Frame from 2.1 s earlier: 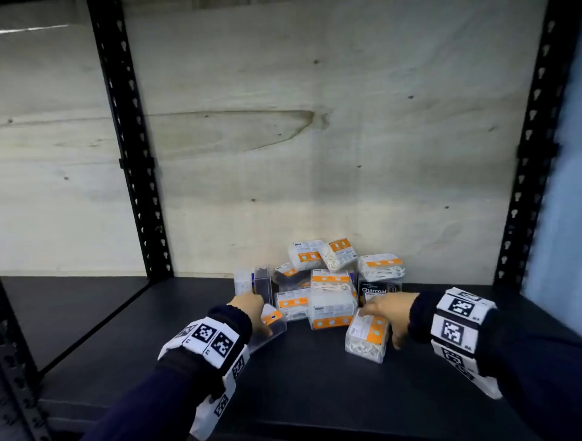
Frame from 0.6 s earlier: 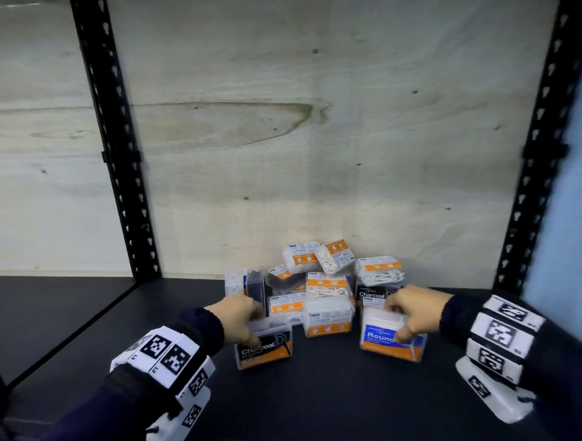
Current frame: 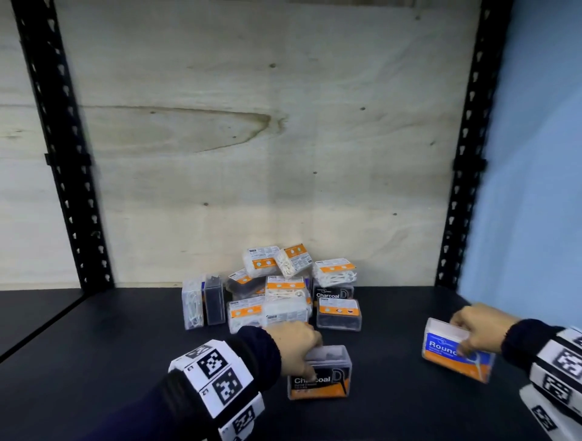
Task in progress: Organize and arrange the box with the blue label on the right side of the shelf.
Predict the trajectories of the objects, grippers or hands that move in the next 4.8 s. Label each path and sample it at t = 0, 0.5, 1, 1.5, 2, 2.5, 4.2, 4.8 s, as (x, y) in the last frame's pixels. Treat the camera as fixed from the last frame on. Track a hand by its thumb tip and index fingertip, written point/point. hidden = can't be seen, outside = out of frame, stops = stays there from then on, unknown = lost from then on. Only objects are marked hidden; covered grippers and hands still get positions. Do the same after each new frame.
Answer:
blue Round floss box: (192, 305) (192, 305) (192, 305) (192, 305) (160, 300) (148, 316) (138, 344) (122, 343)
black Charcoal floss box: (214, 301) (214, 301) (214, 301) (214, 301) (210, 299) (193, 306) hidden hidden
left hand: (316, 372)/(318, 338) (319, 366)/(317, 330) (211, 275)/(209, 266) (206, 272)/(182, 277) (172, 292)/(158, 290) (136, 330)/(143, 302) (140, 351)/(141, 324) (126, 336)/(132, 317)
right hand: (457, 350)/(454, 336) (441, 344)/(435, 312) (251, 260)/(257, 250) (212, 290)/(221, 270) (192, 292)/(215, 287) (203, 288)/(204, 287) unknown

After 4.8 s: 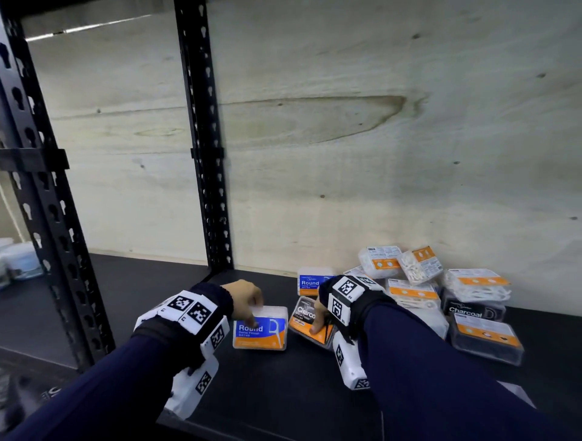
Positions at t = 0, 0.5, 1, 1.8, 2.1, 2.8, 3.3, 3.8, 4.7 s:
blue Round floss box: (261, 328) (303, 317) (371, 316) (486, 295) (556, 305) outside outside outside outside
black Charcoal floss box: hidden (405, 283) (534, 378) (536, 404) stops
left hand: (257, 320)/(259, 301) (302, 314)/(300, 291) (376, 315)/(372, 289) (499, 290)/(487, 263) (581, 302)/(561, 271) outside outside (531, 274)/(528, 267) (319, 272)/(324, 254)

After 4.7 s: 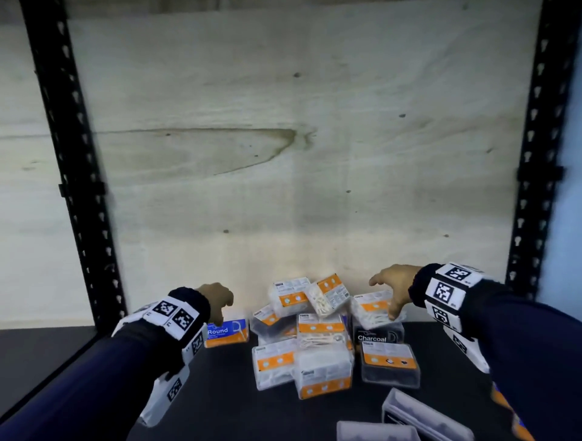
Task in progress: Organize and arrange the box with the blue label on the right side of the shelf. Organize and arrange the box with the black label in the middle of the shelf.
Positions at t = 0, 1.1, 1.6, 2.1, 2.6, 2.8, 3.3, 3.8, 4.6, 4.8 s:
blue Round floss box: (226, 332) (210, 335) (260, 342) (413, 319) (494, 335) (513, 345) (516, 356) (509, 358) stops
blue Round floss box: (376, 308) (377, 292) (503, 312) outside outside outside outside outside stops
left hand: (223, 318)/(231, 295) (207, 335)/(202, 322) (262, 339)/(259, 324) (417, 318)/(392, 300) (501, 333)/(472, 308) (507, 340)/(490, 320) (507, 344)/(502, 329) (373, 299)/(373, 291) (320, 355)/(313, 339) (319, 375)/(313, 351)
right hand: (388, 316)/(368, 280) (381, 293)/(378, 277) (499, 306)/(482, 276) outside outside outside outside (449, 299)/(437, 276) (396, 367)/(398, 346) (395, 368)/(396, 345)

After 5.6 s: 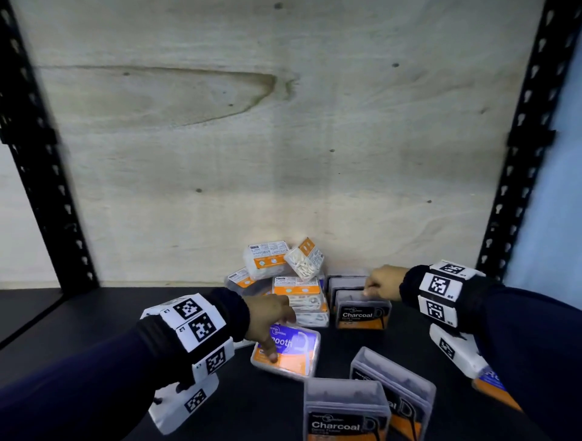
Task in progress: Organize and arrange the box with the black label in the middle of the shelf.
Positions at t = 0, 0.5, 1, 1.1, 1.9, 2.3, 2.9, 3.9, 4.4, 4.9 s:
purple Smooth floss box: (286, 351) (274, 350) (296, 314) (298, 313) (149, 348) (78, 403) (71, 408) stops
black Charcoal floss box: (362, 311) (370, 320) (400, 359) (399, 357) (415, 364) stops
purple Smooth floss box: (250, 335) (250, 335) (250, 335) (250, 335) (250, 335) (250, 335) (250, 335) (261, 328) (252, 323) (231, 326)
black Charcoal floss box: (346, 288) (346, 288) (346, 288) (346, 288) (346, 288) (346, 288) (346, 288) (354, 297) (354, 296) (367, 290)
left hand: (279, 353)/(295, 316) (271, 341)/(279, 310) (293, 308)/(298, 275) (295, 307)/(300, 276) (145, 341)/(155, 307) (74, 400)/(82, 365) (150, 356)/(152, 317) (258, 327)/(233, 321) (253, 322)/(251, 304) (227, 321)/(236, 296)
right hand: (362, 292)/(370, 292) (381, 316)/(370, 292) (413, 368)/(405, 341) (418, 367)/(406, 335) outside/(205, 390) outside/(200, 394) outside/(184, 402) (350, 291)/(345, 267) (359, 296)/(350, 275) (371, 288)/(359, 269)

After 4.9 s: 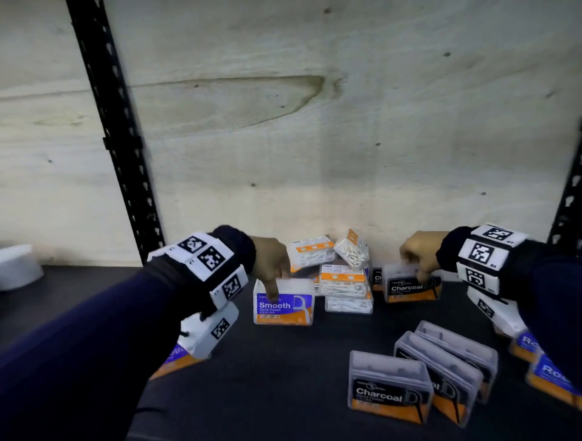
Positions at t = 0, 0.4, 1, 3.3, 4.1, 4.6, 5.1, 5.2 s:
purple Smooth floss box: (284, 303) (239, 308) (200, 353) hidden hidden hidden hidden hidden
black Charcoal floss box: (412, 284) (353, 322) (354, 343) stops
purple Smooth floss box: (311, 252) (311, 252) (311, 252) (314, 249) (300, 258) stops
black Charcoal floss box: (297, 275) (297, 275) (297, 275) (297, 275) (297, 275) (297, 275) (301, 300) (299, 293)
left hand: (281, 297)/(287, 278) (233, 306)/(241, 287) (186, 361)/(189, 340) (291, 267)/(281, 254) (299, 263)/(291, 275) (315, 281)/(296, 285) (302, 274)/(302, 266) (296, 271)/(296, 263)
right hand: (416, 278)/(404, 260) (359, 317)/(335, 293) (290, 365)/(288, 332) (337, 247)/(349, 247) (354, 251)/(358, 240) (355, 252)/(356, 238) (364, 256)/(364, 242) (370, 256)/(369, 240)

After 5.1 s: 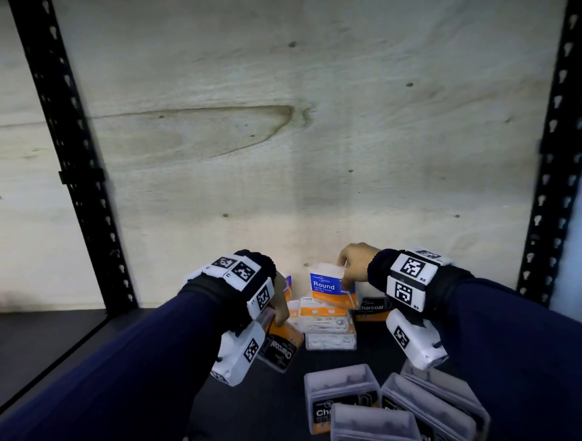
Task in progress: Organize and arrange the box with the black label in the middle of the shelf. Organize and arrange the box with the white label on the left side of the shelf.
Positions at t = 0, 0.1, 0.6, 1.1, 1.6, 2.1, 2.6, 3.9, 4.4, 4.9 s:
black Charcoal floss box: (372, 308) (372, 308) (372, 308) (372, 308) (372, 308) (372, 308) (372, 308) (372, 308) (374, 306) (401, 324)
blue Round floss box: (333, 286) (339, 287) (388, 304) (492, 337) outside outside outside hidden hidden hidden
purple Smooth floss box: (287, 288) (287, 288) (287, 288) (287, 288) (287, 288) (287, 288) (287, 288) (287, 288) (274, 292) (255, 290)
black Charcoal floss box: (278, 343) (275, 338) (274, 405) (280, 409) (278, 392) stops
left hand: (279, 313)/(276, 305) (271, 311)/(270, 302) (276, 367)/(257, 366) (282, 399)/(263, 409) outside/(448, 419) outside/(525, 438) outside (280, 272)/(262, 271) (274, 289)/(265, 277) (254, 281)/(237, 271)
right hand: (344, 288)/(343, 272) (349, 289)/(348, 270) (400, 301)/(388, 272) (509, 336)/(489, 304) outside/(565, 365) outside outside (385, 283)/(376, 264) (381, 295)/(374, 283) (403, 311)/(406, 306)

